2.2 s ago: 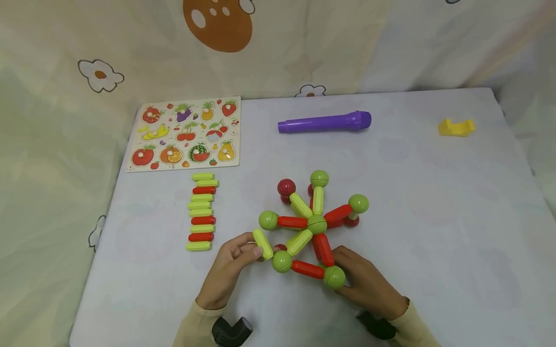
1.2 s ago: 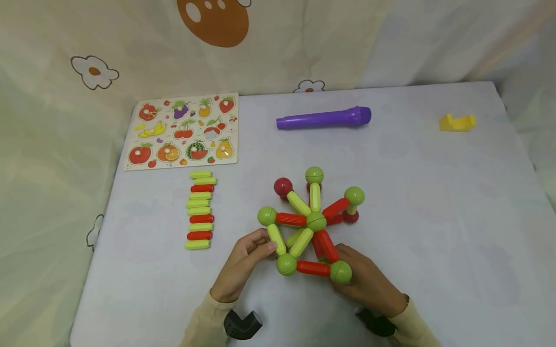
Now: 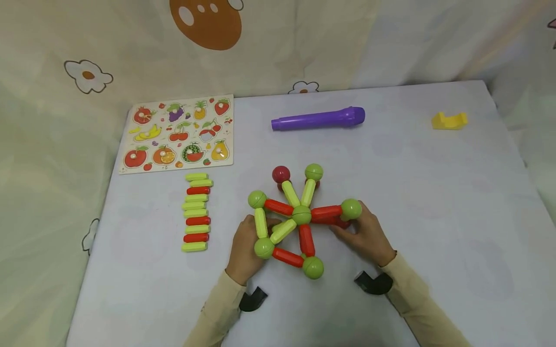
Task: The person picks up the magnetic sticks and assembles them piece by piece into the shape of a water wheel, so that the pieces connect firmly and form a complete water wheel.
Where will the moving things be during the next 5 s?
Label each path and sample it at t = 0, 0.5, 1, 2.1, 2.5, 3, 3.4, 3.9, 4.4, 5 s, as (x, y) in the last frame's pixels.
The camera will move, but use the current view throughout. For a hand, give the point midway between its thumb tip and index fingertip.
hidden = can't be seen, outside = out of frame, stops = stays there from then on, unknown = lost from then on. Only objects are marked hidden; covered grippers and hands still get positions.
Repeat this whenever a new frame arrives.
magnetic stick-and-ball water wheel: (302, 219) (296, 210) (296, 208) (296, 206) (296, 206) (296, 207) (296, 207) (296, 207) (299, 211) (307, 214)
green magnetic stick: (261, 224) (256, 201) (256, 199) (257, 197) (257, 197) (257, 197) (257, 197) (257, 197) (260, 211) (269, 226)
green magnetic stick: (194, 247) (194, 247) (194, 247) (194, 251) (194, 262) (260, 236) hidden hidden hidden hidden
left hand: (281, 231) (274, 213) (274, 210) (203, 247) (200, 265) (261, 237) (266, 230) (255, 221) (264, 232) (245, 241)
right hand: (337, 225) (328, 231) (323, 233) (323, 233) (326, 233) (349, 207) (350, 204) (346, 204) (356, 255) (317, 263)

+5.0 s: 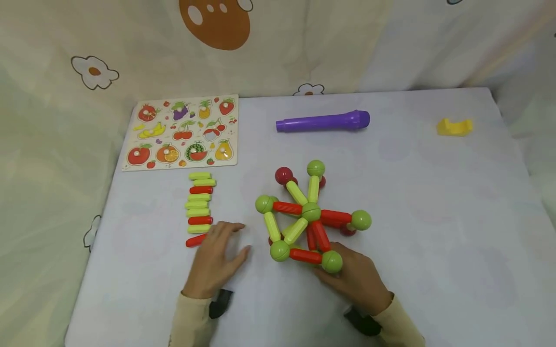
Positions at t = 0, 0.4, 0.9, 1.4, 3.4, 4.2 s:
magnetic stick-and-ball water wheel: (310, 216) (310, 215) (310, 216) (310, 218) (324, 217) (324, 217)
green magnetic stick: (272, 227) (272, 227) (272, 227) (271, 232) (326, 256) (331, 258)
red magnetic stick: (195, 241) (211, 244) hidden hidden hidden hidden
green magnetic stick: (199, 228) (199, 228) (199, 228) (199, 228) (199, 228) (257, 237)
left hand: (247, 241) (218, 241) (266, 217) (274, 226) (263, 245) (254, 231)
right hand: (320, 266) (313, 261) (314, 260) (313, 258) (364, 227) (360, 233)

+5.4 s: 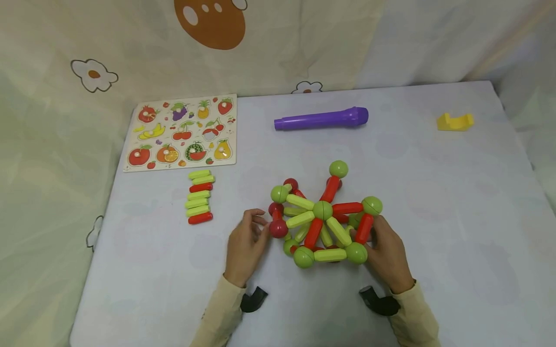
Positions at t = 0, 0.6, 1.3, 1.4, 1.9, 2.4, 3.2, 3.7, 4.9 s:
red magnetic stick: (201, 218) (208, 221) (268, 198) (267, 196) (272, 189) hidden hidden hidden hidden
left hand: (265, 220) (218, 219) (283, 193) (284, 194) (282, 186) (288, 203) (282, 195) (283, 193) (194, 219)

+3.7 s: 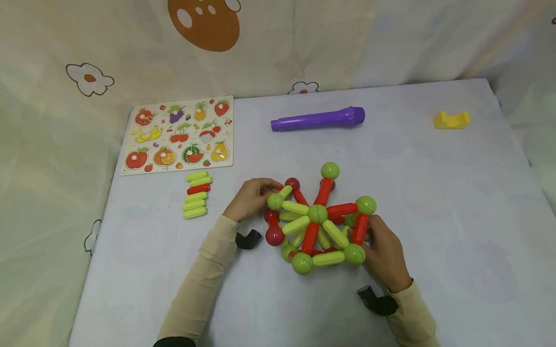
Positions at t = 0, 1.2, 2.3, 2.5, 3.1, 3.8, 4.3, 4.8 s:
magnetic stick-and-ball water wheel: (318, 219) (318, 220) (302, 214) stops
green magnetic stick: (328, 258) (328, 258) (326, 246) stops
red magnetic stick: hidden (324, 253) (319, 239) stops
green magnetic stick: (195, 212) (195, 213) (284, 182) stops
left hand: (280, 193) (191, 221) (284, 183) (286, 186) (286, 186) (262, 198) (262, 209) (273, 180)
right hand: (356, 231) (354, 228) (336, 210) stops

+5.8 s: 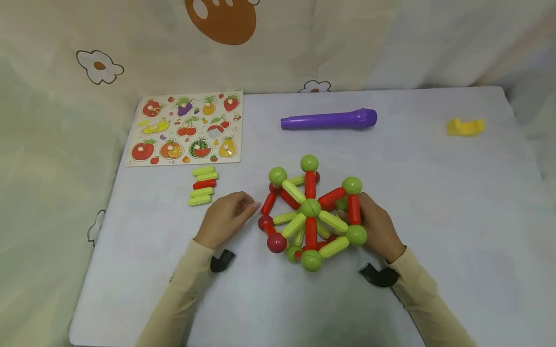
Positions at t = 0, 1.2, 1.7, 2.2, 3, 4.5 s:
magnetic stick-and-ball water wheel: (311, 214) (307, 218) (308, 225) stops
green magnetic stick: (334, 248) (339, 244) (349, 236) stops
red magnetic stick: (268, 202) (267, 214) (267, 238) stops
green magnetic stick: (296, 181) (285, 188) (273, 204) stops
green magnetic stick: (200, 200) (200, 200) (200, 200) (200, 200) (200, 200) (301, 180)
left hand: (255, 208) (268, 231) (276, 263) (296, 272) (270, 263) (299, 182)
right hand: (345, 211) (340, 204) (354, 196) (357, 203) stops

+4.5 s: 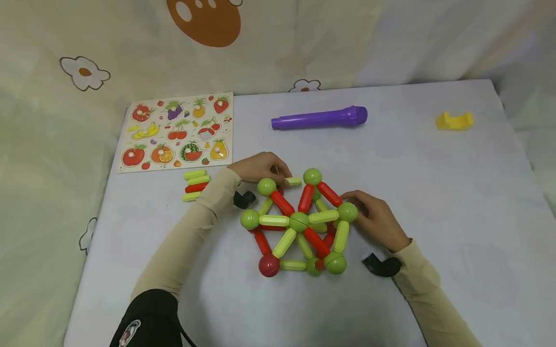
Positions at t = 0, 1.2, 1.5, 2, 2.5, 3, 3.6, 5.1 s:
magnetic stick-and-ball water wheel: (299, 225) (296, 233) (299, 238) stops
green magnetic stick: (294, 265) (298, 274) (301, 280) stops
red magnetic stick: (262, 243) (263, 257) (266, 263) stops
green magnetic stick: (265, 206) (259, 222) (262, 226) stops
green magnetic stick: (292, 181) (285, 198) (288, 203) (289, 202) (287, 203) stops
green magnetic stick: (192, 197) (192, 197) (192, 197) (192, 197) (192, 197) (192, 197) (192, 197) (279, 195)
left hand: (291, 183) (286, 199) (289, 203) (283, 208) (286, 211) (287, 212) (267, 182) (277, 199)
right hand: (348, 205) (350, 204) (349, 204) (348, 203) (347, 203) (348, 202) (346, 211) (337, 233)

